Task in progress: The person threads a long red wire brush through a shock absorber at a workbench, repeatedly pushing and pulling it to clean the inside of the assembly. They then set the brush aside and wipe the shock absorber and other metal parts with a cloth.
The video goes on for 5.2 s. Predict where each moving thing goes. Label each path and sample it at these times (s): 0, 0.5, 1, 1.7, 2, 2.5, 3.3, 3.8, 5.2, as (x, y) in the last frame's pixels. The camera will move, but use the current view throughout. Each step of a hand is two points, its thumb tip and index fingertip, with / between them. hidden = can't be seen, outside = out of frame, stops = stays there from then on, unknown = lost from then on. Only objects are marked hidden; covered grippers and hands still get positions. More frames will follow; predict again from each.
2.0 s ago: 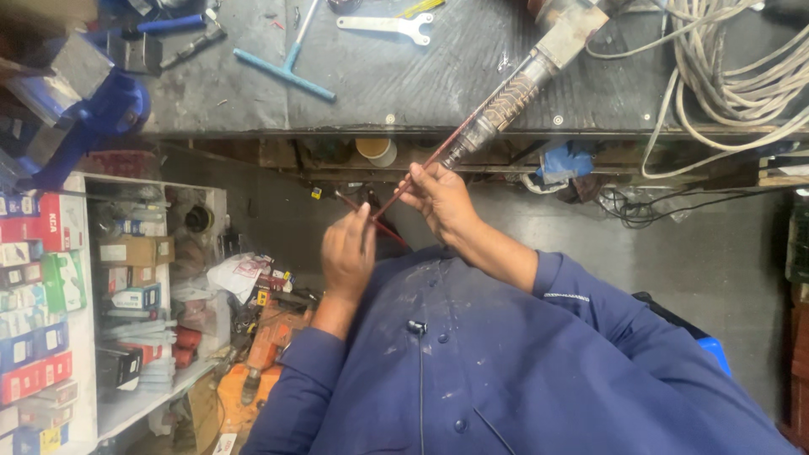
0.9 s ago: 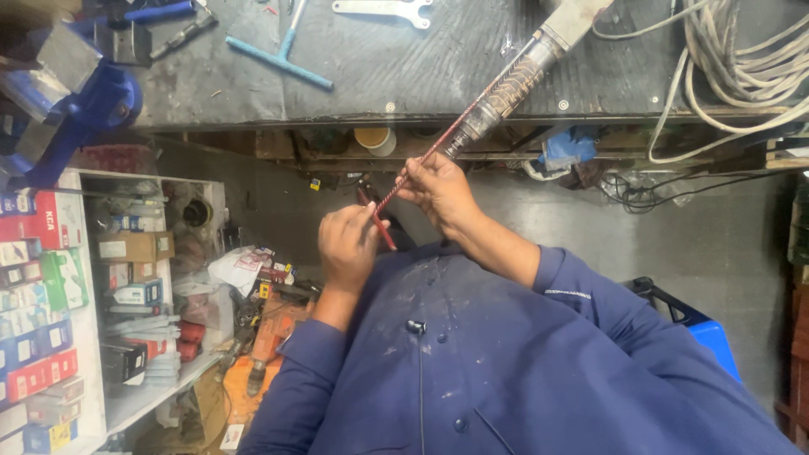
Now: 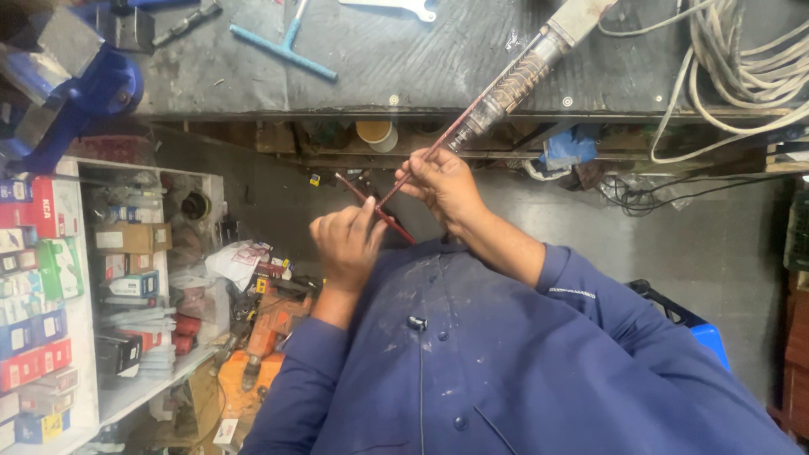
left hand: (382, 221)/(369, 201) (365, 207)/(365, 207) (380, 221)/(364, 196) (359, 213)/(353, 204) (369, 220)/(375, 210) (363, 196)/(382, 219) (378, 207)/(376, 204) (366, 216)/(358, 216) (363, 199)/(379, 221)

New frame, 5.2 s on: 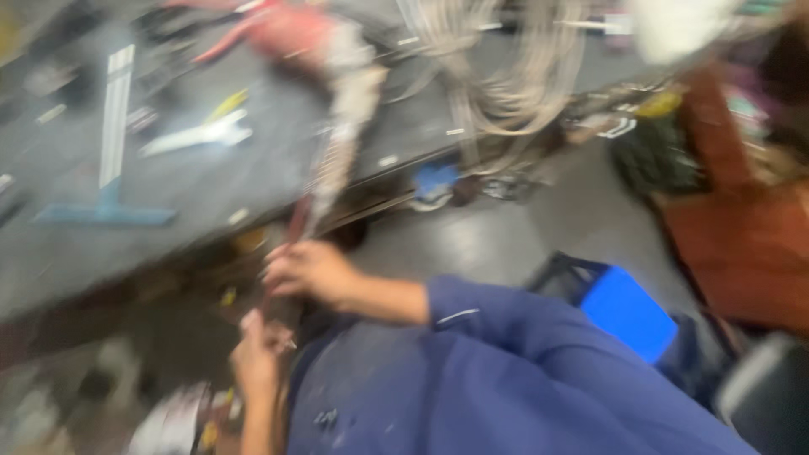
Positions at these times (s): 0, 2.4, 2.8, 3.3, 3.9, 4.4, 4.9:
long red T-handle rod tool: (298, 221) (193, 159) (221, 142) stops
grey cloth rag: hidden outside outside (40, 147) (141, 118) (75, 192) (66, 186)
left hand: (250, 311)/(275, 324) outside outside outside (91, 135)/(85, 83) (54, 195)/(28, 158) (215, 217)/(211, 187)
right hand: (273, 263)/(267, 261) (139, 185)/(151, 167) (200, 107)/(198, 97) (29, 121)/(46, 85) (154, 70)/(93, 70) (312, 214)/(335, 202) (310, 193)/(324, 176)

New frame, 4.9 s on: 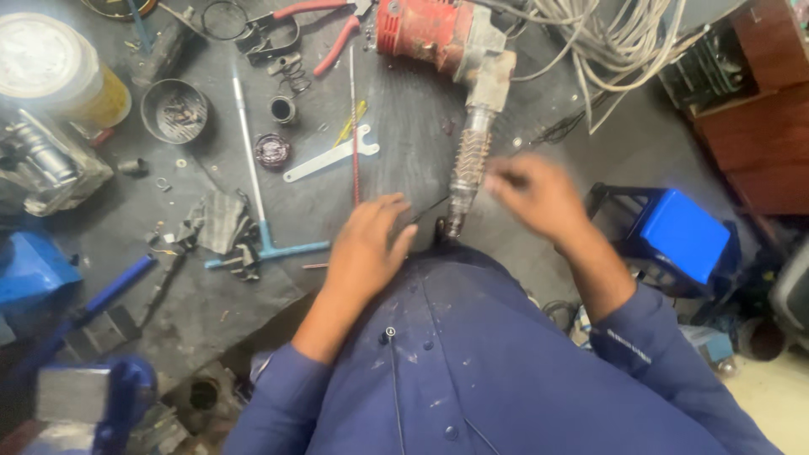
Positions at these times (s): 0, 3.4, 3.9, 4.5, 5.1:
long red T-handle rod tool: (354, 145) (354, 145) (354, 145) (333, 124) (331, 121)
metal cylinder with coil spring: (470, 164) hidden (424, 113) (488, 49) (547, 99)
left hand: (413, 231)/(403, 203) (443, 120)/(426, 120) (402, 192)/(383, 179) (321, 183)/(319, 175) (415, 169)/(401, 146)
right hand: (488, 189)/(492, 169) (448, 49)/outside (420, 167)/(420, 68) (432, 100)/(441, 62) (498, 121)/(518, 100)

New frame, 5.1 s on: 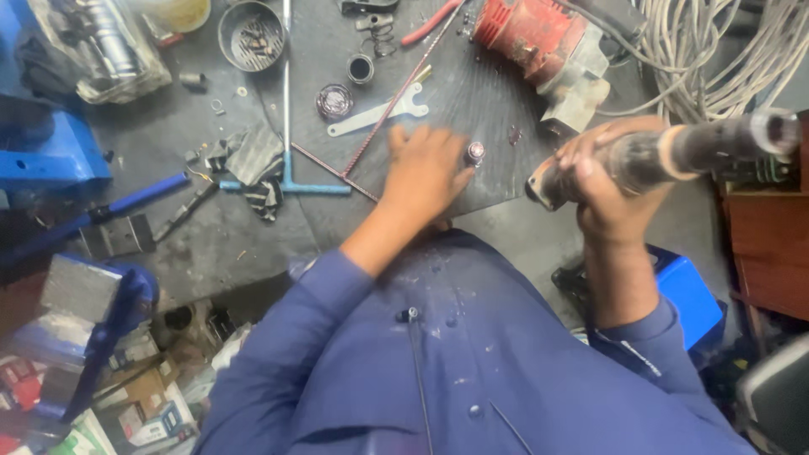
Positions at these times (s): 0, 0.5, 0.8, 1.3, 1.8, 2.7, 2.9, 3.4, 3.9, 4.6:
metal cylinder with coil spring: (651, 157) (594, 165) (589, 159) (579, 176) (508, 184) (348, 219) (337, 216) (204, 165) stops
grey cloth rag: (254, 164) (254, 164) (254, 164) (254, 164) (233, 157) (247, 226) (236, 253) (201, 302) (372, 202) (537, 182)
small greasy metal piston: (475, 153) (475, 134) (330, 48) stops
left hand: (468, 173)/(463, 146) (486, 142)/(470, 134) (347, 56)/(328, 53) (300, 94)/(288, 64) (211, 147)/(199, 141) (228, 229)/(212, 212) (213, 266)/(195, 249) (153, 326)/(153, 316) (323, 280)/(345, 195) (532, 202)/(548, 178)
right hand: (583, 158)/(611, 143) (557, 165)/(576, 147) (554, 162)/(573, 143) (545, 179)/(563, 161) (470, 203)/(482, 180) (334, 230)/(314, 204) (324, 232)/(303, 208) (214, 206)/(176, 196) (352, 203)/(346, 174) (601, 137)/(510, 115)

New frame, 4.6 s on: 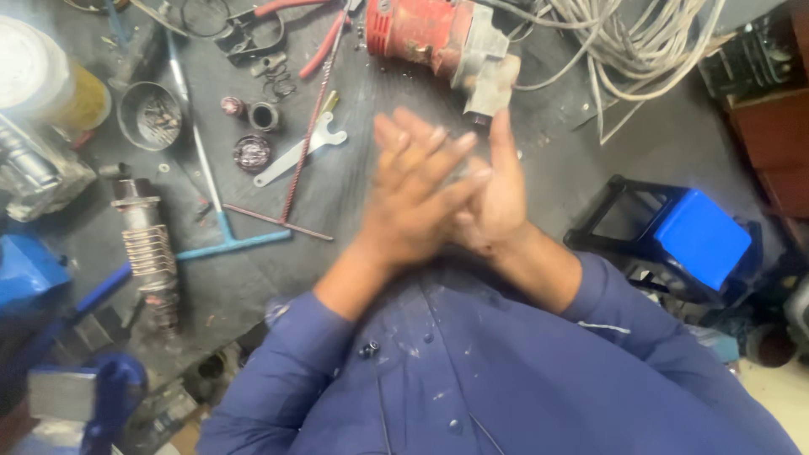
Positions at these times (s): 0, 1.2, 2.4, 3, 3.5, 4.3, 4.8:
grey cloth rag: (470, 177) (329, 152) (329, 152) (329, 152) (329, 152) (329, 152) (363, 157)
greasy connecting rod: hidden (470, 123) (471, 126) (450, 137) (285, 139) (219, 111) (221, 129)
left hand: (454, 208)/(462, 179) (496, 120)/(473, 108) (496, 120)/(478, 108) (455, 154)/(437, 149) (287, 161)/(275, 161) (220, 131)/(205, 140) (366, 182)/(348, 173)
right hand: (507, 122)/(410, 124) (541, 91)/(540, 83) (531, 101)/(530, 60) (531, 99)/(529, 64) (525, 93)/(525, 57) (503, 145)/(520, 116) (438, 230)/(446, 211)

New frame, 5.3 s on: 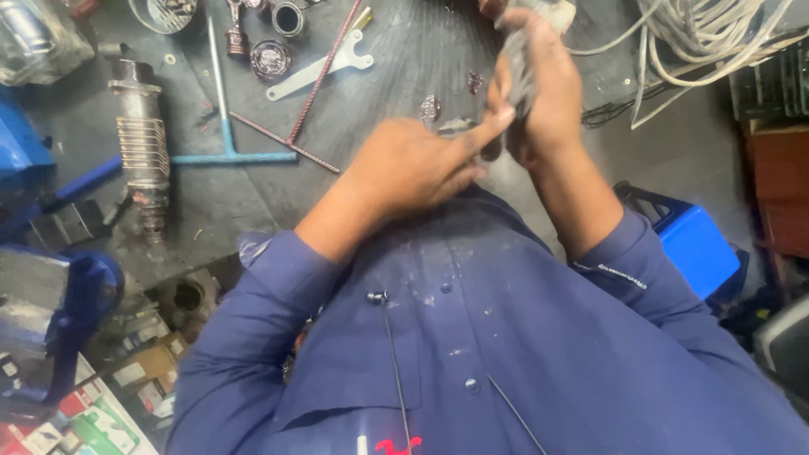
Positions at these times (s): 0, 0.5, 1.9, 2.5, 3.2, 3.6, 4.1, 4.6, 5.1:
red power tool motor body: (531, 10) (531, 10) outside outside (546, 22) (561, 10) (566, 1) (546, 17) outside
grey cloth rag: (512, 82) (411, 90) (452, 53) (442, 67) (429, 72) (426, 82) (473, 121) (444, 79) (431, 70)
left hand: (469, 179)/(486, 127) (395, 39)/(404, 38) (463, 95)/(472, 58) (453, 107)/(460, 73) (445, 119)/(444, 96) (431, 127)/(438, 81) (455, 137)/(477, 115) (468, 109)/(470, 86) (460, 99)/(468, 85)
right hand: (550, 14)/(506, 11) (554, 133)/(509, 110) outside (556, 14)/outside (569, 44)/outside (648, 27)/outside (545, 47)/(551, 5) (543, 78)/(529, 2) outside

